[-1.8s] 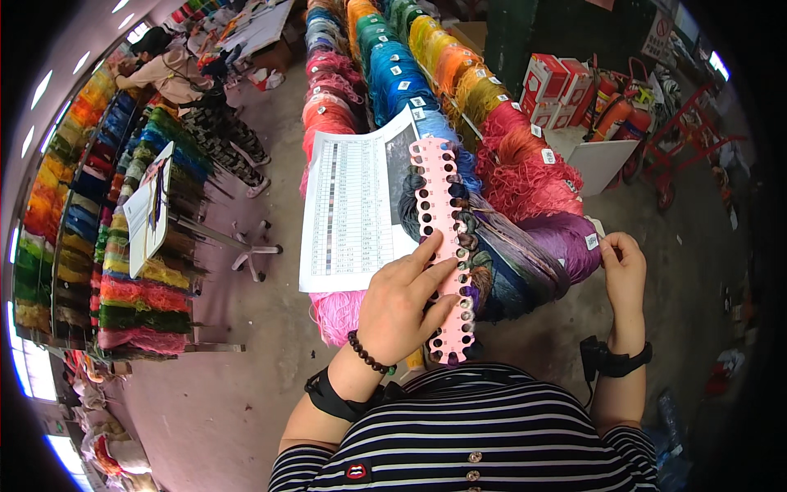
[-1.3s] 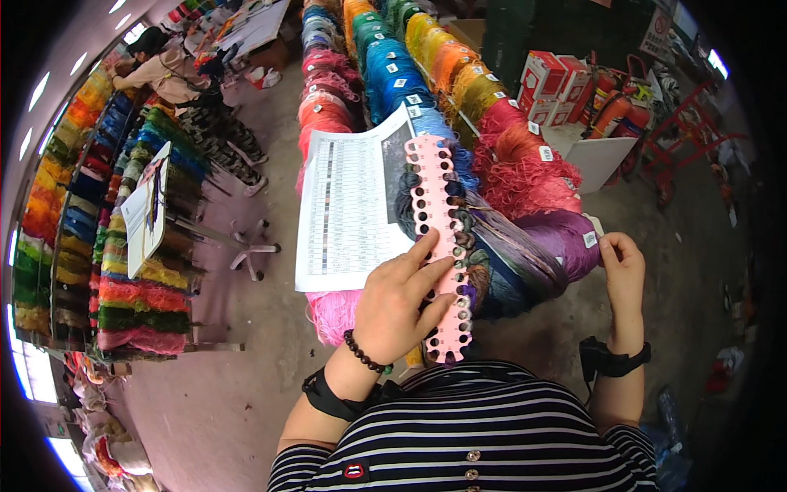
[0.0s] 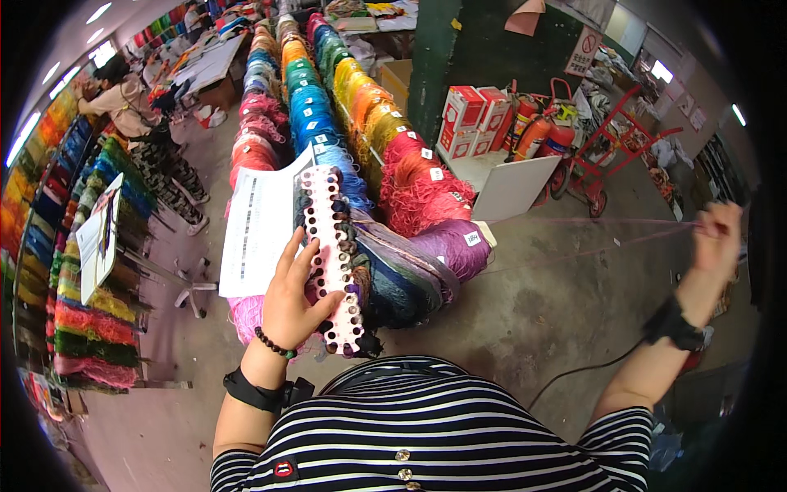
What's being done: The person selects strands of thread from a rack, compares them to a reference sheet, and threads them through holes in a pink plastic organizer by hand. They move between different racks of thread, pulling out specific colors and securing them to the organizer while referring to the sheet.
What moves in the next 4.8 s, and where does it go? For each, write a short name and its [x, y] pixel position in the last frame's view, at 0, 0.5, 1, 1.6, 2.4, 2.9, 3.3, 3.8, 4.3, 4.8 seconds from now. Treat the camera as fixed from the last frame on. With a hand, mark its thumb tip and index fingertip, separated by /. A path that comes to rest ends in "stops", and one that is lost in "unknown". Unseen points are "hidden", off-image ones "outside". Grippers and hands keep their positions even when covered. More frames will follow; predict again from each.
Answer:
purple thread strand: [639, 230] [343, 209] [311, 213] [312, 211] [313, 225] [318, 216] [307, 222] [293, 210] [314, 206] [266, 198]
left hand: [338, 296]/[318, 242] [335, 290]/[313, 245] [297, 219]/[298, 212] [305, 216]/[298, 198] [299, 232]/[296, 220] [308, 222]/[300, 207] [288, 223]/[287, 212] [259, 197]/[262, 187] [286, 209]/[292, 184] [210, 169]/[225, 166]
right hand: [725, 209]/[727, 212] [350, 213]/[348, 210] [316, 209]/[319, 219] [315, 202]/[324, 208] [324, 221]/[323, 209] [328, 213]/[326, 202] [325, 215]/[326, 205] [324, 214]/[324, 204] [328, 210]/[325, 204] [320, 217]/[326, 207]

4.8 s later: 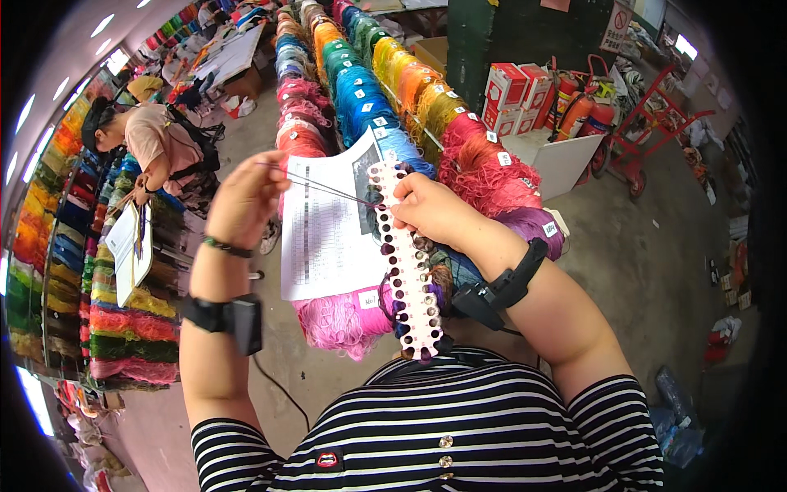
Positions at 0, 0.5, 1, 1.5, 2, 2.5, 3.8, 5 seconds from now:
pink plastic thread organizer: [407, 261] [409, 260] [406, 254] [682, 243] [696, 234] [668, 166] [475, 30] [339, 6]
printed reference sheet: [337, 221] [337, 221] [327, 222] [284, 213] [566, 129] [511, 88] [411, 16] [330, 22]
purple thread strand: [330, 189] [327, 218] [320, 217] [538, 272] hidden hidden hidden hidden
left hand: [262, 160]/[278, 156] [255, 255]/[267, 255] [298, 247]/[296, 245] [212, 305]/[208, 292] [400, 253]/[390, 243] [430, 172]/[421, 166] [394, 73]/[384, 73] [347, 47]/[339, 49]
right hand: [392, 209]/[397, 197] [396, 233]/[401, 209] [406, 266]/[432, 241] [695, 253]/[682, 233] [702, 233]/[696, 224] [674, 162]/[667, 157] [483, 28]/[469, 25] [346, 2]/[333, 5]

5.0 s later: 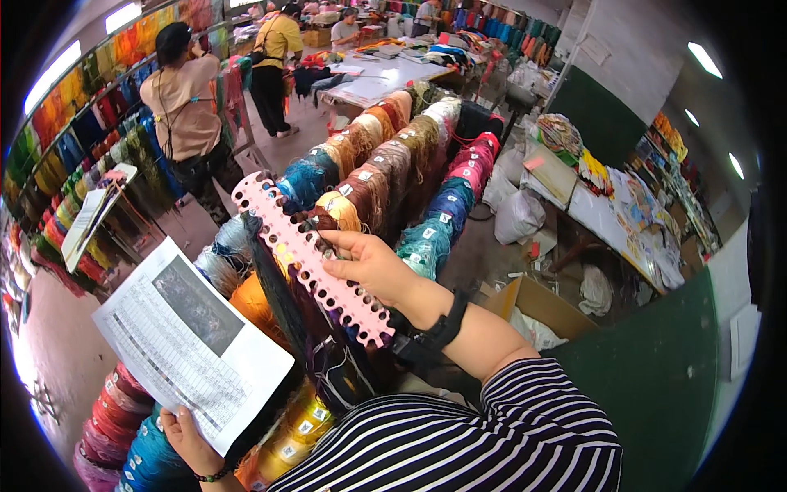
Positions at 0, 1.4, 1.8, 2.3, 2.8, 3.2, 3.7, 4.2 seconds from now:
pink plastic thread organizer: [310, 261] [325, 249] stops
printed reference sheet: [193, 341] [257, 333] [257, 333] [258, 334] [258, 334] [258, 334] [253, 333] [245, 338]
left hand: [182, 408]/[177, 395] [261, 393]/[253, 386] [254, 399]/[252, 391] [256, 399]/[255, 390] unknown
right hand: [324, 267]/[311, 239] [376, 165]/[379, 164] [377, 166]/[380, 165] [380, 164]/[384, 168] [382, 160]/[383, 164] [377, 169]/[379, 170] [382, 168]/[381, 172] [380, 178]/[379, 177]

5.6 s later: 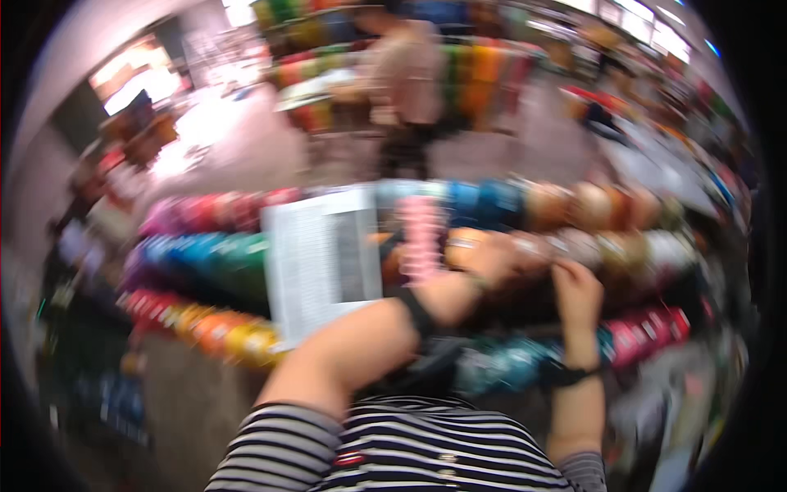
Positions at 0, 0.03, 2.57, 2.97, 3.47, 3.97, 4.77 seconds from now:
brown thread strands: hidden hidden hidden [517, 251] [537, 268] [530, 261] [548, 273]
left hand: [534, 262]/[534, 269] [520, 253]/[522, 262] [125, 154]/[132, 141] [471, 233]/[476, 238] [543, 256]/[547, 262] [528, 260]/[532, 262] [549, 268]/[546, 273]
right hand: [573, 279]/[572, 275] [564, 273]/[564, 269] [561, 311]/[570, 313] [551, 261]/[553, 262] [540, 287]/[536, 279] [549, 269]/[554, 266] [551, 280]/[557, 268]

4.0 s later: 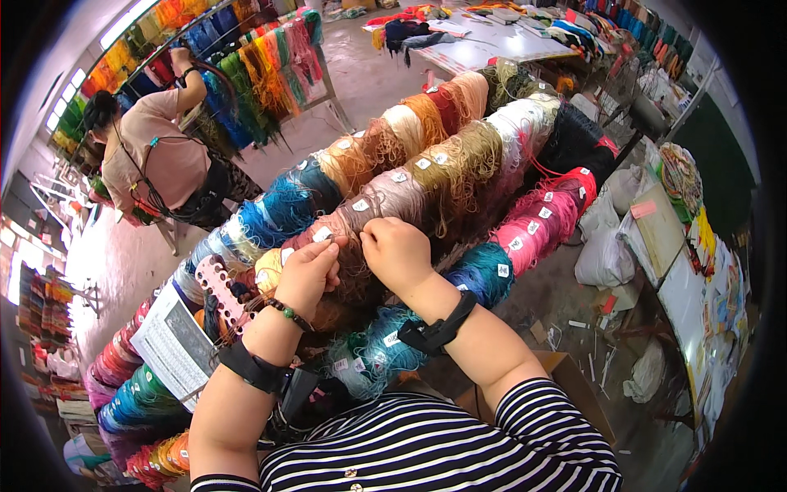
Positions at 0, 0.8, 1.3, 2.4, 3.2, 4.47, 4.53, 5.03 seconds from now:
brown thread strands: [341, 245] [365, 244] [363, 247] [342, 243] [363, 249] [348, 254] [347, 252] [352, 247]
left hand: [334, 247]/[345, 242] [362, 239]/[365, 245] [361, 248]/[366, 252] [336, 241]/[348, 243] [356, 246]/[367, 243] [344, 252]/[350, 256] [343, 252]/[349, 257] [348, 252]/[355, 253]
right hand: [369, 236]/[372, 229] [371, 250]/[372, 233] [385, 237]/[387, 221] [371, 235]/[376, 241] [369, 260]/[366, 260] [376, 250]/[380, 244] stops

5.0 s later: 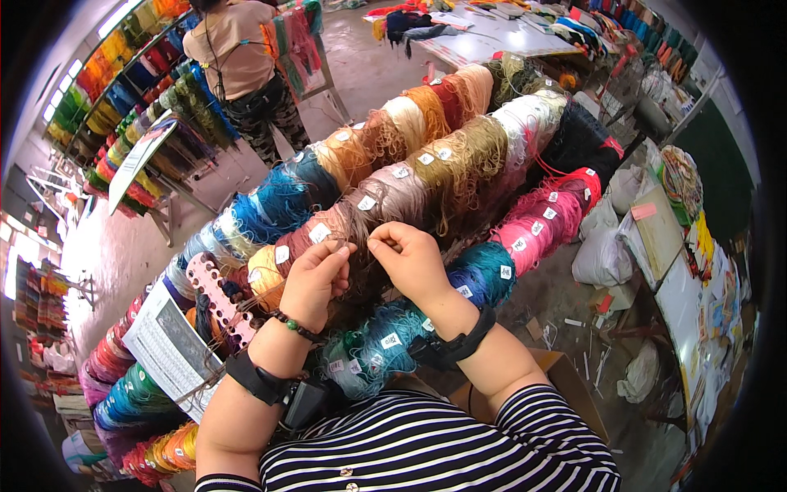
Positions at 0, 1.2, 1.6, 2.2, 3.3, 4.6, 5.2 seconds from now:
brown thread strands: [349, 245] [185, 239] [173, 307] [266, 277] [257, 284] [263, 295] [257, 295]
left hand: [345, 250]/[352, 251] [34, 309]/[36, 298] unknown
right hand: [373, 244]/[374, 242] [345, 246]/[338, 201] [363, 241]/[367, 215] [369, 243]/[368, 244] [374, 237]/[371, 242] [384, 233]/[380, 233] [378, 240]/[375, 241]

